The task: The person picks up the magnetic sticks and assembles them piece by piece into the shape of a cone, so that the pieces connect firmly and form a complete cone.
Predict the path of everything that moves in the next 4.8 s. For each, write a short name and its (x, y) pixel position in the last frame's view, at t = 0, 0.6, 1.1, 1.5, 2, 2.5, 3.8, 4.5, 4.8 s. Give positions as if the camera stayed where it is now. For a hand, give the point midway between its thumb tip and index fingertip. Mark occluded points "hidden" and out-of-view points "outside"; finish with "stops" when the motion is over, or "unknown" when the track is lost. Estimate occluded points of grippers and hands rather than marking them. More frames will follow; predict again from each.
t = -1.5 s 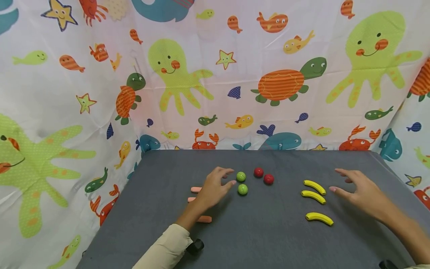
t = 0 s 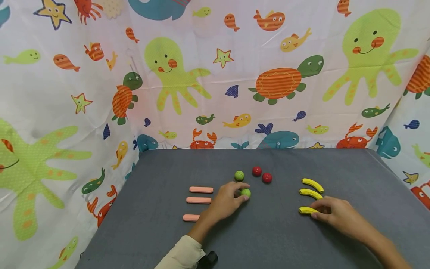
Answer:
green magnetic ball: (246, 194) (257, 208) (263, 211) (265, 212) (265, 211) (266, 208) (271, 217) stops
curved yellow magnetic stick: (312, 211) (291, 210) (281, 212) (281, 214) (275, 212) (272, 226) (261, 223) stops
left hand: (250, 191) (262, 206) (268, 210) (268, 210) (262, 209) (264, 220) stops
right hand: (310, 211) (289, 211) (280, 214) (280, 216) (267, 209) (265, 207) (277, 203) (306, 190) (308, 192)

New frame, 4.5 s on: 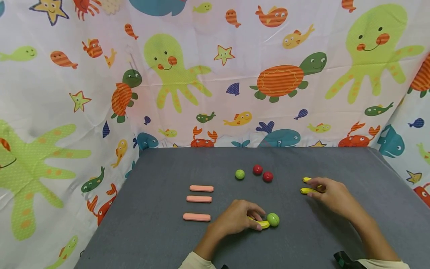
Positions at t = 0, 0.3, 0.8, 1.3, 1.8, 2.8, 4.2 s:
green magnetic ball: (273, 220) (273, 220) (273, 219) (273, 219) (273, 219) (275, 220) (284, 219)
curved yellow magnetic stick: (261, 224) (261, 224) (261, 225) (262, 225) (262, 225) (264, 225) (280, 234)
curved yellow magnetic stick: (311, 192) (312, 195) (312, 196) (303, 196) (291, 200) (281, 204) (279, 204)
left hand: (265, 220) (265, 221) (265, 221) (265, 224) (266, 224) (267, 224) (275, 238)
right hand: (308, 189) (309, 191) (308, 195) (300, 193) (288, 198) (277, 201) (277, 200)

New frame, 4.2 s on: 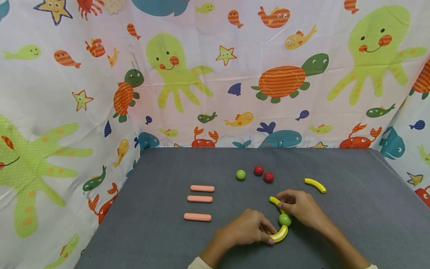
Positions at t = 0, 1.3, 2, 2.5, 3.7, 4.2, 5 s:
green magnetic ball: (241, 175) (241, 175) (241, 175) (245, 184) (255, 196) (258, 198) (261, 201)
left hand: (276, 238) (254, 182) (247, 176) (250, 183) (259, 194) (261, 196) (263, 199)

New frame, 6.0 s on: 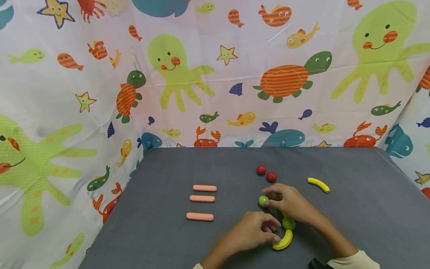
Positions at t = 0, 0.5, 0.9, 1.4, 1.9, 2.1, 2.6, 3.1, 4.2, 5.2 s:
green magnetic ball: (288, 223) (288, 226) (281, 229) (274, 228) (268, 223) (267, 223) (262, 220) (261, 221) (260, 220) hidden
green magnetic ball: (263, 202) (268, 200) (277, 199) (285, 203) (290, 209) (292, 211) (292, 218) stops
curved yellow magnetic stick: (286, 241) (282, 241) (267, 235) (258, 227) (253, 215) (254, 213) (254, 208) (254, 208) (255, 206) (255, 197)
curved yellow magnetic stick: (283, 210) (285, 213) (288, 216) (287, 222) (285, 224) (285, 225) (278, 228) stops
left hand: (281, 232) (279, 242) (263, 231) (256, 217) (253, 204) (255, 202) (256, 197) (257, 198) (257, 200) (282, 210)
right hand: (264, 197) (266, 196) (274, 196) (281, 200) (288, 206) (290, 208) (290, 216) (291, 211) (304, 184) (312, 184)

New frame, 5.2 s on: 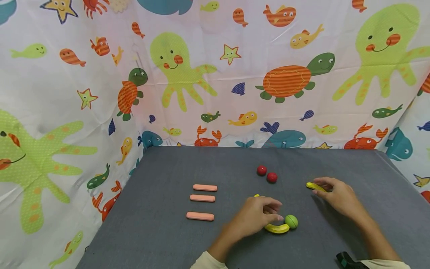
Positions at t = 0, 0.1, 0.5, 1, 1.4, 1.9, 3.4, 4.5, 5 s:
curved yellow magnetic stick: (256, 197) (256, 197) (254, 201) (254, 202) (254, 202) (254, 201) (253, 198) (258, 209) (258, 209)
curved yellow magnetic stick: (318, 188) (316, 189) (314, 195) (314, 197) (312, 197) (304, 198) (296, 207) (291, 204) (292, 206)
left hand: (283, 211) (286, 215) (289, 222) (288, 225) (288, 225) (287, 224) (283, 212) (261, 204) (261, 203)
right hand: (313, 185) (313, 186) (311, 189) (310, 194) (310, 194) (302, 193) (292, 199) (287, 199) (287, 202)

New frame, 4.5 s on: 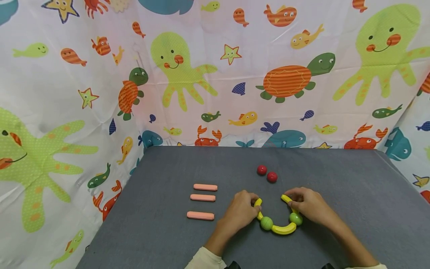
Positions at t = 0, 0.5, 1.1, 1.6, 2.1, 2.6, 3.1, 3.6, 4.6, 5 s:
red magnetic ball: (272, 177) (272, 177) (272, 177) (272, 177) (273, 177) (273, 184) (273, 187) (269, 188) (273, 195) (273, 195)
left hand: (261, 204) (261, 203) (262, 199) (272, 179) (278, 175) (277, 183) (277, 187) (274, 187) (276, 194) (277, 194)

